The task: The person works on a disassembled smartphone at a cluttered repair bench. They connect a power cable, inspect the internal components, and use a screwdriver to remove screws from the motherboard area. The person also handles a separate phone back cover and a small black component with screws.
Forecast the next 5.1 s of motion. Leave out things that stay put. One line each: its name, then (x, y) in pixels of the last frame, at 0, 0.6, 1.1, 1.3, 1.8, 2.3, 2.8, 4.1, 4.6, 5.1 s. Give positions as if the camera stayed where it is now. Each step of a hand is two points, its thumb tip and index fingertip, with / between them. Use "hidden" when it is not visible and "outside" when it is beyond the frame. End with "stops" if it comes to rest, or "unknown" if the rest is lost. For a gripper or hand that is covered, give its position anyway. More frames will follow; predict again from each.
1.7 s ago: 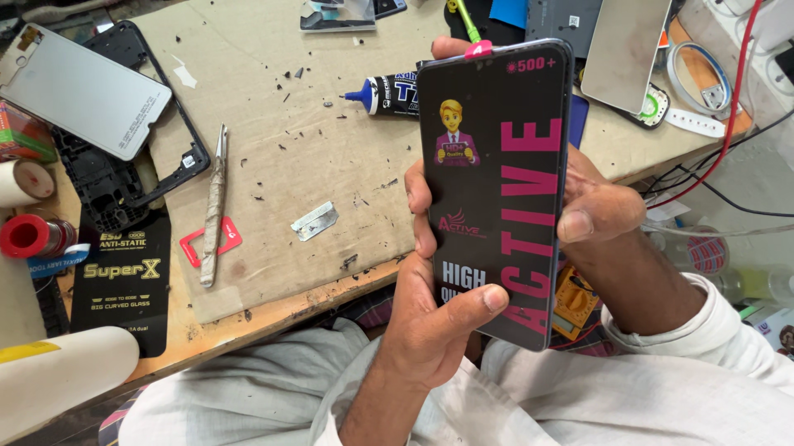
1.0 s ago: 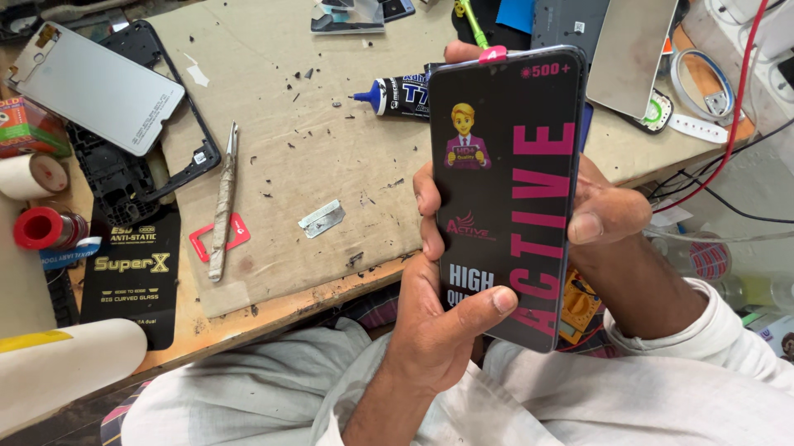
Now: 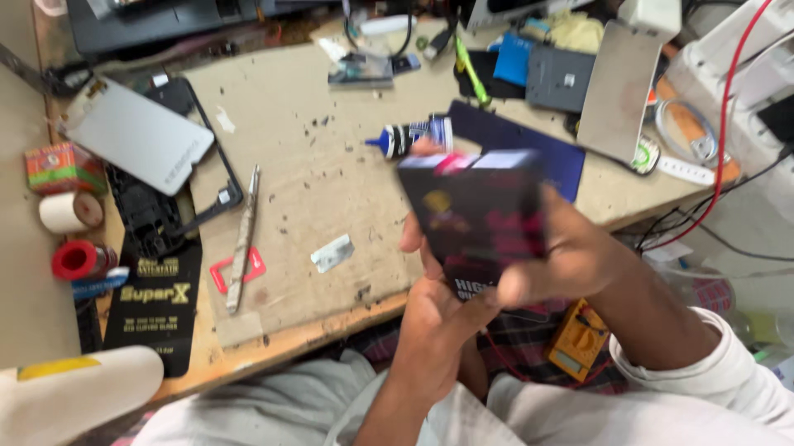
smartphone with open back: (478, 225) (363, 237) (374, 237) (373, 239) (373, 228) (379, 244) (377, 245) (374, 239) (370, 227) (385, 236)
red charging cable with white plug: (723, 118) (726, 95) (727, 86) (730, 161) (522, 318) (473, 232) (476, 232) (480, 234) (509, 243) (509, 243)
blue phone back cover: (527, 142) (527, 142) (527, 142) (527, 142) (527, 142) (527, 142) (527, 142) (527, 142) (495, 140) (514, 94)
left hand: (491, 301)/(488, 259) (330, 289)/(307, 270) (374, 297)/(346, 236) (362, 297)/(338, 242) (414, 292)/(385, 236) (434, 291)/(423, 216) (432, 295)/(415, 219) (427, 282)/(416, 230) (427, 257)/(415, 214) (352, 234)/(344, 226)
right hand: (508, 298)/(427, 144) (375, 284)/(346, 208) (620, 185)/(607, 176) (549, 342)/(534, 332) (537, 330)/(517, 313) (491, 252)/(466, 225) (484, 254)/(472, 231) (482, 233)/(474, 212) (504, 176)/(508, 144) (537, 100)/(524, 81)

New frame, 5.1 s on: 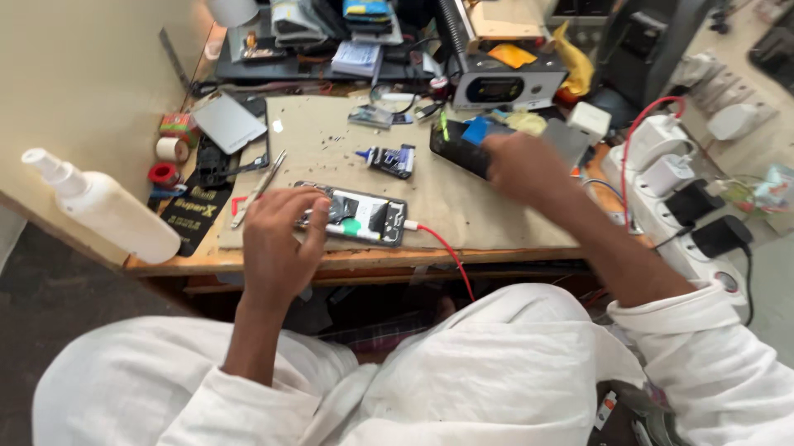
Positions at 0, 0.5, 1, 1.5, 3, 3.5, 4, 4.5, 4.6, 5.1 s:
smartphone with open back: (347, 216) (350, 223) (355, 250) (351, 247) (349, 235) (350, 238) (351, 230) (355, 223) (359, 228) (388, 217)
blue phone back cover: (464, 149) (537, 33) (517, 5) (509, 34) (509, 34) (509, 34) (509, 34) (509, 34) hidden hidden
green screwdriver: (444, 125) (444, 125) (444, 125) (444, 125) (444, 125) (444, 125) (439, 127) (445, 77) (403, 150) (339, 163)
bunch of cards and packaging sleeves: (558, 139) (558, 139) (558, 139) (513, 153) (519, 93) (561, 155) (500, 156) stops
left hand: (324, 203)/(322, 201) (329, 216)/(328, 204) (328, 251)/(324, 239) (323, 250)/(322, 235) (324, 237)/(323, 225) (325, 238)/(323, 227) (329, 231)/(324, 220) (335, 257)/(319, 217) (337, 258)/(327, 224) (368, 260)/(347, 230)
right hand: (495, 165)/(490, 152) (561, 35)/(565, 13) (543, 3)/outside (516, 201)/(502, 150) (554, 88)/(549, 79) (577, 137)/(567, 129) (474, 147)/(446, 138) (460, 111)/(455, 103) (428, 177)/(418, 166) (362, 192)/(358, 184)

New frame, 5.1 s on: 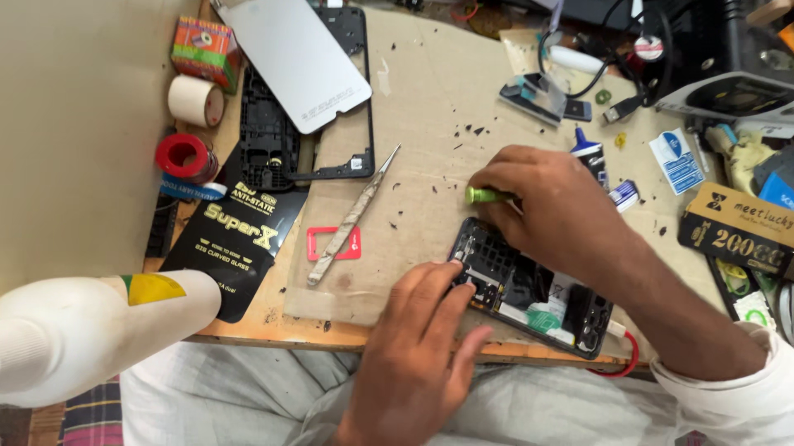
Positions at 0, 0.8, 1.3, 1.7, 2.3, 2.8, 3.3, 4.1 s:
smartphone with open back: (531, 287) (512, 281) (512, 275) (525, 284) stops
green screwdriver: (486, 195) (477, 290) (484, 285) (625, 291) (552, 292) (545, 291) (564, 293) (527, 296)
left hand: (484, 337)/(465, 290) (460, 319)/(449, 300) (468, 321)/(454, 300) (456, 322)/(454, 284) (431, 327)/(441, 289) (430, 326)/(440, 288) (438, 312)/(437, 282) (459, 306)/(447, 275)
right hand: (480, 211)/(475, 195) (486, 301)/(467, 279) (502, 297)/(479, 271) (640, 305)/(687, 255) (570, 298)/(605, 297) (560, 295)/(597, 291) (576, 291)/(610, 287) (543, 285)/(580, 269)

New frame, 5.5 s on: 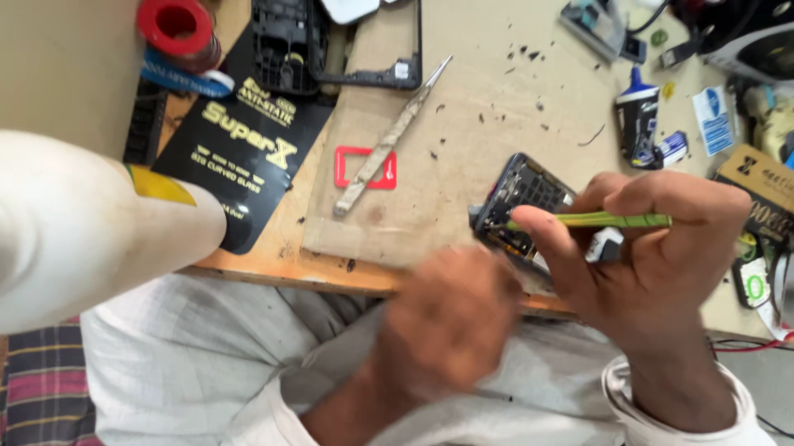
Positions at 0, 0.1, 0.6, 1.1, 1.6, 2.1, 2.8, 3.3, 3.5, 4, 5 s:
smartphone with open back: (546, 211) (552, 218) (546, 208) (521, 189) (510, 187) (551, 233) (553, 235) (553, 246) (539, 249) (555, 241) (555, 243)
green screwdriver: (589, 221) (556, 226) (577, 224) (528, 231) (522, 234) (588, 89) (561, 97) (512, 126) (501, 123) (545, 107) (600, 151)
left hand: (512, 283)/(513, 263) (548, 320)/(544, 285) (550, 312)/(539, 264) (547, 313)/(536, 267) (532, 308)/(524, 268) (540, 308)/(541, 251) (544, 314)/(543, 259) (543, 325)/(543, 268) (540, 325)/(541, 268) (545, 318)/(545, 266) (546, 322)/(546, 271)
right hand: (535, 233)/(612, 210) (534, 236)/(606, 211) (517, 226)/(620, 186) (531, 243)/(565, 228) (514, 245)/(554, 226) (555, 95)/(548, 86) (536, 122)/(540, 119) (495, 145)/(511, 135) (493, 136)/(508, 126) (519, 127)/(513, 114) (562, 168)/(554, 162)

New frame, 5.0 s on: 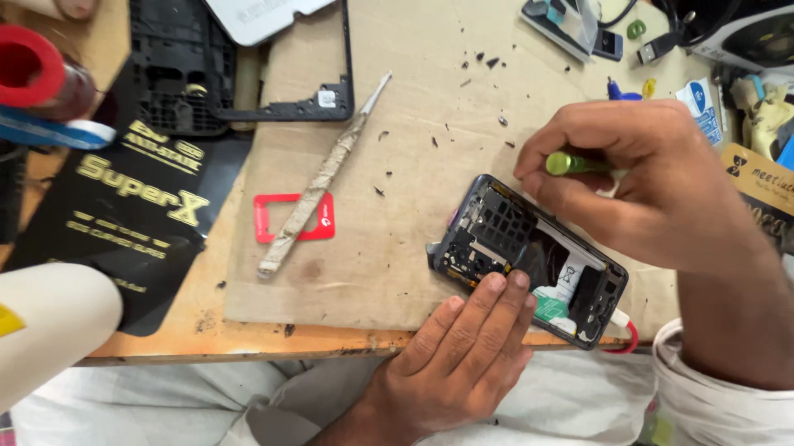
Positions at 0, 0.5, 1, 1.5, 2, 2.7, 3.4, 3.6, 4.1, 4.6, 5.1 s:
green screwdriver: (573, 164) (555, 171) (552, 171) (549, 169) (539, 181) (536, 189) (543, 139) (614, 151) (646, 126) (605, 162) (603, 149)
left hand: (525, 350)/(523, 293) (527, 353)/(528, 299) (526, 352)/(530, 305) (530, 348)/(525, 298) (527, 360)/(523, 308) (528, 356)/(530, 302) (528, 348)/(528, 293) (529, 343)/(524, 296) (492, 239)/(479, 179) (464, 237)/(467, 183) (477, 221)/(466, 173)
right hand: (533, 183)/(524, 177) (518, 196)/(516, 190) (513, 196)/(511, 185) (512, 197)/(512, 188) (507, 189)/(503, 174) (529, 196)/(515, 182) (499, 173)/(502, 168) (594, 113)/(592, 102) (626, 145)/(645, 104) (578, 176)/(596, 138) (586, 152)/(609, 111)

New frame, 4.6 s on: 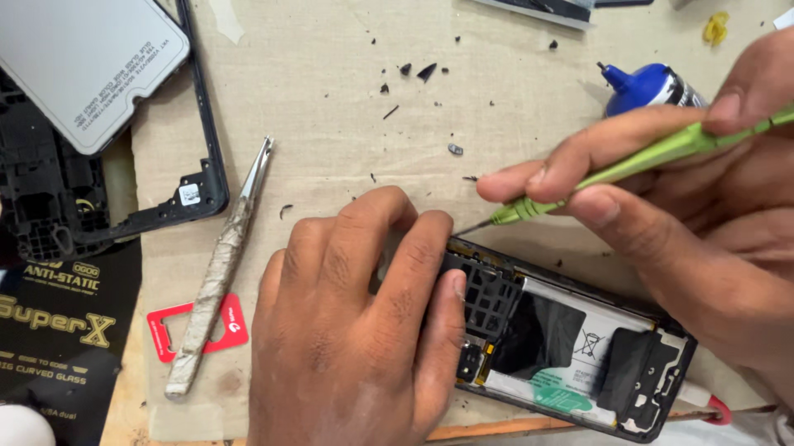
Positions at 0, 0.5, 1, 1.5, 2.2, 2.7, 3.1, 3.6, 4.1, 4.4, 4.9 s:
smartphone with open back: (540, 332) (539, 332) (540, 337) (536, 334) (538, 331) (540, 334) (540, 332) (538, 334) (547, 338) (546, 298) (548, 300)
green screwdriver: (645, 161) (640, 142) (682, 117) (602, 138) (591, 138) (600, 147) (603, 159) (600, 172) (523, 196) (515, 144) (511, 200)
left hand: (451, 287)/(441, 220) (458, 271)/(431, 212) (451, 273)/(416, 205) (452, 298)/(414, 229) (454, 294)/(419, 235) (455, 288)/(439, 236) (455, 288)/(433, 234) (458, 286)/(425, 222) (533, 370)/(487, 294) (536, 346)/(487, 264) (541, 348)/(489, 264)
right hand: (605, 187)/(624, 127) (612, 149)/(641, 81) (650, 140)/(628, 109) (597, 132)/(561, 126) (593, 130)/(561, 132) (613, 152)/(571, 146) (591, 161)/(571, 153) (587, 185)/(565, 160) (463, 196)/(538, 152) (452, 177)/(538, 120) (484, 223)/(535, 187)

